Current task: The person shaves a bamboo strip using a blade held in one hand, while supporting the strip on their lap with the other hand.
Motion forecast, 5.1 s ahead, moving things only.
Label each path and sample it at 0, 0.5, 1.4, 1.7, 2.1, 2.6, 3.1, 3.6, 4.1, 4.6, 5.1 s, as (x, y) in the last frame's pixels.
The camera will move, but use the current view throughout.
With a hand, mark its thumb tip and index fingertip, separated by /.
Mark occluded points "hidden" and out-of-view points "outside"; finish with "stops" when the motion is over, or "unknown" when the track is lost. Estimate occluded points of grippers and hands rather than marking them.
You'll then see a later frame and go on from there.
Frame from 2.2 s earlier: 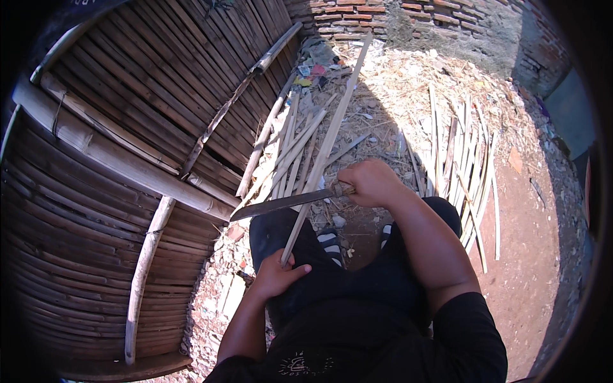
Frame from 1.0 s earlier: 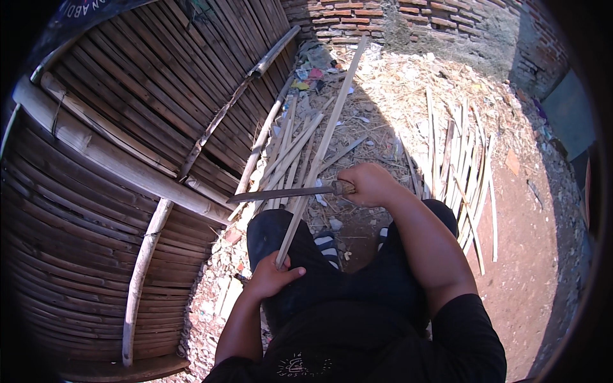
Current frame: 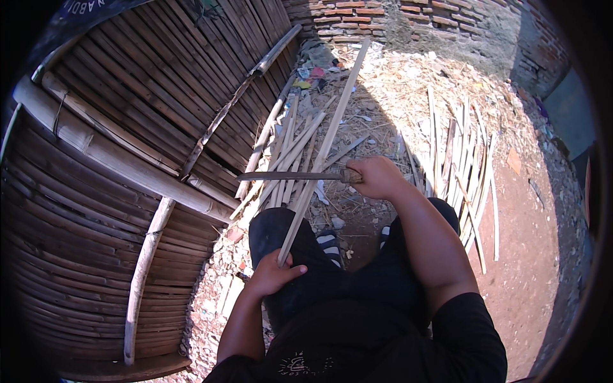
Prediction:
machete: (299, 176) (288, 205) (293, 192) (318, 140) (292, 198) (292, 197) (322, 131) (296, 183) (288, 204) (313, 147) (315, 139)
right hand: (354, 183)/(353, 171) (346, 199)/(345, 186) (348, 191)/(350, 178) (361, 168)/(366, 158) (349, 193)/(348, 181) (350, 194)/(347, 183) (368, 163)/(370, 154) (354, 185)/(353, 174) (349, 195)/(346, 184) (363, 169)/(365, 159) (366, 164)/(368, 155)

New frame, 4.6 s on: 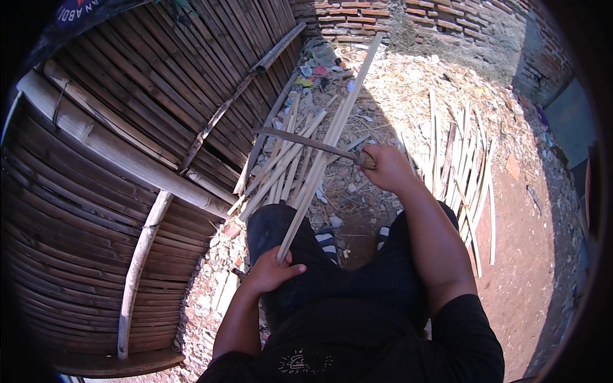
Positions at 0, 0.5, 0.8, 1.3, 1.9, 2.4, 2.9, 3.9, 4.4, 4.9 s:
machete: (314, 145) (316, 137) (298, 174) (333, 120) (294, 182) (295, 182) (342, 114) (298, 175) (332, 126) (291, 198)
right hand: (364, 168)/(366, 159) (367, 164)/(368, 154) (356, 183)/(356, 171) (372, 158)/(376, 149) (355, 184)/(352, 172) (355, 185)/(353, 172) (373, 153)/(381, 146) (349, 189)/(354, 178) (365, 162)/(371, 153) (349, 192)/(350, 181)

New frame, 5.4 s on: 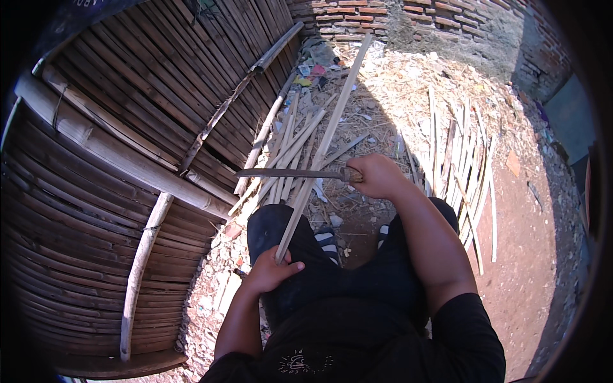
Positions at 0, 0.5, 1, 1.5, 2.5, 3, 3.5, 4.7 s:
machete: (297, 173) (354, 112) (285, 206) (321, 137) (286, 202) (334, 120) (295, 189) (308, 154)
right hand: (353, 182)/(356, 172) (375, 149)/(382, 139) (347, 197)/(345, 185) (361, 166)/(367, 157) (345, 196)/(345, 185) (367, 157)/(375, 148) (354, 186)/(353, 174) (358, 174)/(360, 162)

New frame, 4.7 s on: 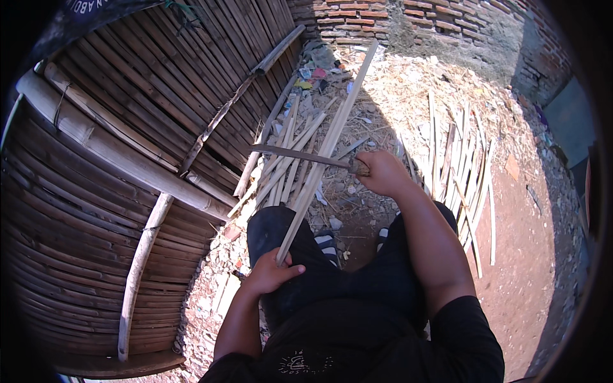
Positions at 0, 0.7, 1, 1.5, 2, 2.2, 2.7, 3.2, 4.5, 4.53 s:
machete: (308, 157) (319, 140) (283, 207) (318, 143) (297, 177) (322, 139) (292, 199) (295, 186) (351, 113) (362, 115)
right hand: (358, 177)/(361, 166) (362, 170)/(367, 159) (341, 203)/(337, 192) (360, 171)/(364, 160) (354, 184)/(352, 173) (366, 169)/(368, 157) (349, 195)/(347, 182) (348, 192)/(350, 180) (374, 151)/(382, 145) (375, 149)/(382, 144)

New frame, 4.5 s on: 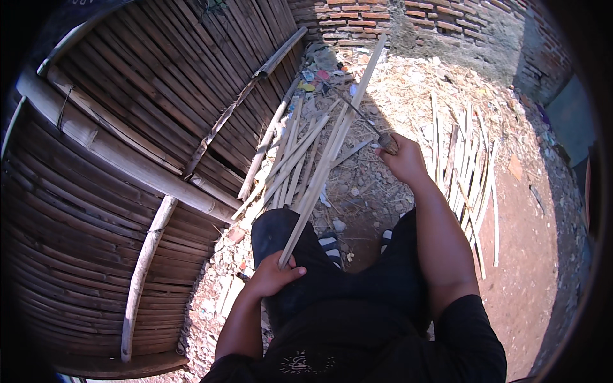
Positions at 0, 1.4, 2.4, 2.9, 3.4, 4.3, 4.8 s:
machete: (364, 118) (462, 213) (446, 236) (437, 246) (491, 171) (343, 94) (281, 197)
bamboo strip with dark tip: (418, 172) (418, 172) (418, 172) (425, 184) (448, 125) (269, 101) (305, 125)
left hand: (305, 271)/(290, 268) (221, 231)/(219, 230) (251, 207)/(246, 204) (256, 207)/(251, 204) (308, 209)/(299, 203) (276, 208)/(275, 212) (274, 237)/(269, 247)
right hand: (377, 152)/(385, 146) (450, 222)/(455, 224) (426, 257)/(428, 258) (432, 255)/(436, 255) (460, 213)/(463, 214) (366, 161)/(376, 154) (342, 189)/(341, 178)

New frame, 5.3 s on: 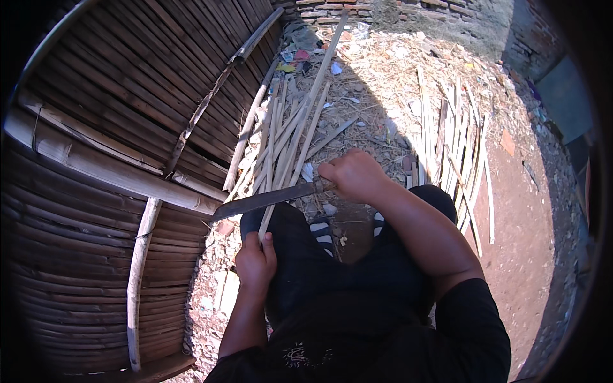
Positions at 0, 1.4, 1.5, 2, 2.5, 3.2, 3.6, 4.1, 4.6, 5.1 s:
machete: (271, 197) (280, 175) (297, 129) (279, 194) (294, 145) (297, 147) (300, 142) (282, 192) (297, 147) (324, 103)
bamboo strip with dark tip: (306, 120) (309, 121) (309, 123) (313, 122) (313, 126) (315, 129) (315, 128) (314, 129) (316, 128) (319, 133)
right hand: (337, 182)/(331, 170) (348, 162)/(348, 155) (359, 146)/(362, 138) (345, 174)/(340, 165) (357, 157)/(356, 146) (359, 159)/(357, 146) (361, 153)/(358, 142) (348, 176)/(345, 164) (356, 161)/(355, 148) (368, 141)/(372, 131)

